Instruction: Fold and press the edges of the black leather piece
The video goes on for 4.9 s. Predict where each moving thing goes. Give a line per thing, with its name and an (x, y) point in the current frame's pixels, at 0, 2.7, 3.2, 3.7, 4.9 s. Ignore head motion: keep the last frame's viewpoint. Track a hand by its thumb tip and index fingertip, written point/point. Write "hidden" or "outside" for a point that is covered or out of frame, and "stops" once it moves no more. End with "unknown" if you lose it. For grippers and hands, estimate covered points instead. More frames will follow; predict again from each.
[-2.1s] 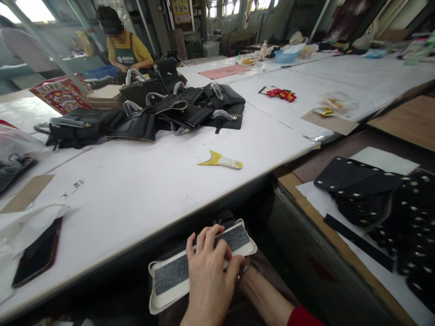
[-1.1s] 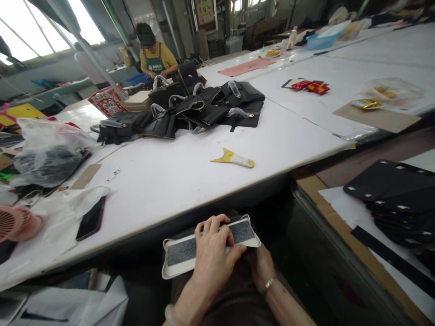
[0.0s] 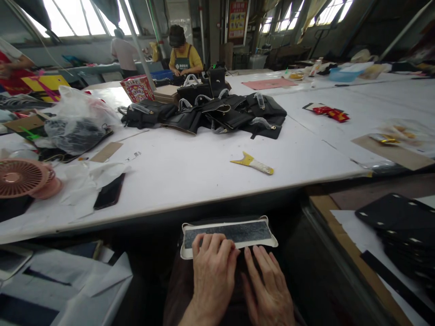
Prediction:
black leather piece with white-edged grey panel: (228, 237) (226, 238) (230, 240) (225, 238) (236, 233)
right hand: (250, 276)/(247, 253) (199, 280)/(194, 264) (196, 275)/(191, 265) (199, 275)/(193, 255) unknown

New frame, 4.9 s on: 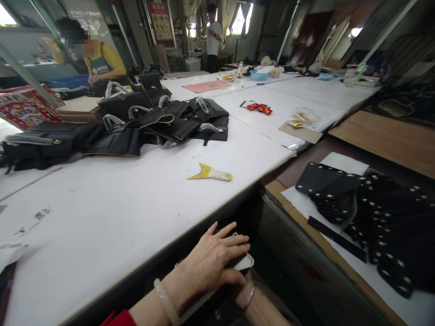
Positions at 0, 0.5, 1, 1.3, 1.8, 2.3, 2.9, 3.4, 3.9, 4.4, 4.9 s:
black leather piece with white-edged grey panel: (211, 279) (208, 277) (216, 271) (214, 273) (208, 280) (211, 282) (213, 278) (212, 277) (212, 277) (211, 275) (211, 271)
yellow notched scraper tool: (210, 173) (210, 173) (210, 173) (211, 174) (234, 182) (272, 286) (267, 282) (265, 285) (265, 283) (263, 282) (260, 279)
left hand: (247, 293)/(257, 249) (247, 284)/(253, 250) (252, 290)/(252, 251) (253, 287)/(252, 250) (246, 288)/(250, 251) (244, 290)/(249, 255) (243, 281)/(247, 253) (241, 278)/(246, 257) (243, 280)/(248, 260) (239, 275)/(247, 258) (236, 271)/(246, 255)

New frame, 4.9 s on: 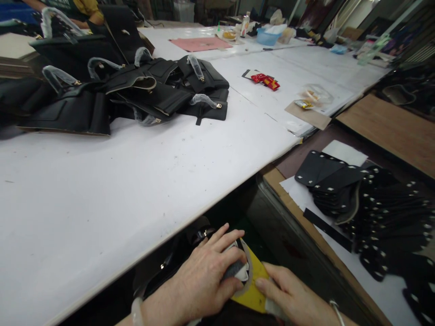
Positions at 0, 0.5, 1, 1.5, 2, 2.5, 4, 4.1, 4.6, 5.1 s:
black leather piece with white-edged grey panel: (203, 290) (204, 287) (200, 293) (194, 302) outside (193, 322) (197, 310) (198, 306) (203, 312) (208, 310)
yellow notched scraper tool: (258, 287) (256, 286) (256, 291) (247, 288) (236, 303) (305, 312) (254, 260) (253, 250) (247, 241) (250, 242)
left hand: (233, 288)/(246, 269) (230, 285)/(244, 254) (231, 286)/(242, 240) (230, 277)/(237, 233) (255, 295)/(237, 241) (241, 267)/(238, 244) (227, 253)/(223, 227) (225, 254)/(218, 217) (229, 254)/(236, 240) (231, 254)/(235, 254)
right hand: (251, 279)/(252, 292) (249, 279)/(249, 288) (249, 276)/(248, 285) (236, 268)/(235, 285) (229, 280)/(219, 315) (288, 297)/(257, 285) (251, 244)/(260, 251) (244, 227)/(255, 238) (229, 221)/(241, 222) (227, 225)/(240, 226)

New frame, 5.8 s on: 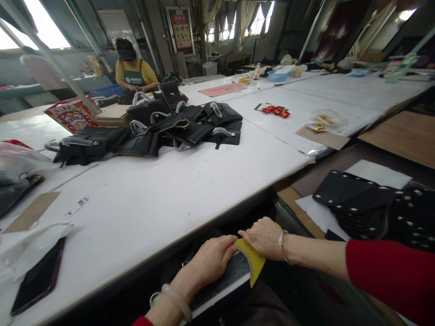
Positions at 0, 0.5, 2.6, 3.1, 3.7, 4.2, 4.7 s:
black leather piece with white-edged grey panel: (213, 287) (204, 294) (199, 291) (199, 291) (186, 301) (177, 303) (168, 310)
yellow notched scraper tool: (256, 254) (254, 268) hidden hidden (193, 264) (160, 275) (155, 276)
left hand: (238, 247)/(241, 253) (235, 239)/(240, 251) (201, 256)/(203, 253) (141, 307)/(161, 282) (144, 311)/(162, 289) (145, 313)/(122, 297) (143, 314)/(145, 290)
right hand: (240, 232)/(252, 242) (242, 242)/(255, 253) unknown

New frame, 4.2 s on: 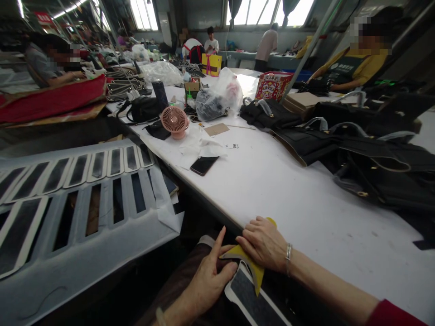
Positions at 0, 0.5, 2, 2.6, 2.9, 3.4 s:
black leather piece with white-edged grey panel: (257, 303) (255, 301) outside (274, 325) (272, 320) (267, 324)
yellow notched scraper tool: (254, 259) (253, 256) (258, 291) (278, 276) (258, 254) (248, 263)
left hand: (234, 265)/(224, 228) (237, 267)/(244, 254) (236, 260)/(247, 262) (239, 268)/(249, 264) (240, 268)/(248, 262) (240, 267)/(254, 266)
right hand: (238, 237)/(249, 246) (230, 239)/(243, 244) (244, 254)/(251, 273) (277, 253)/(257, 260) (244, 260)/(246, 262) (243, 264)/(242, 265)

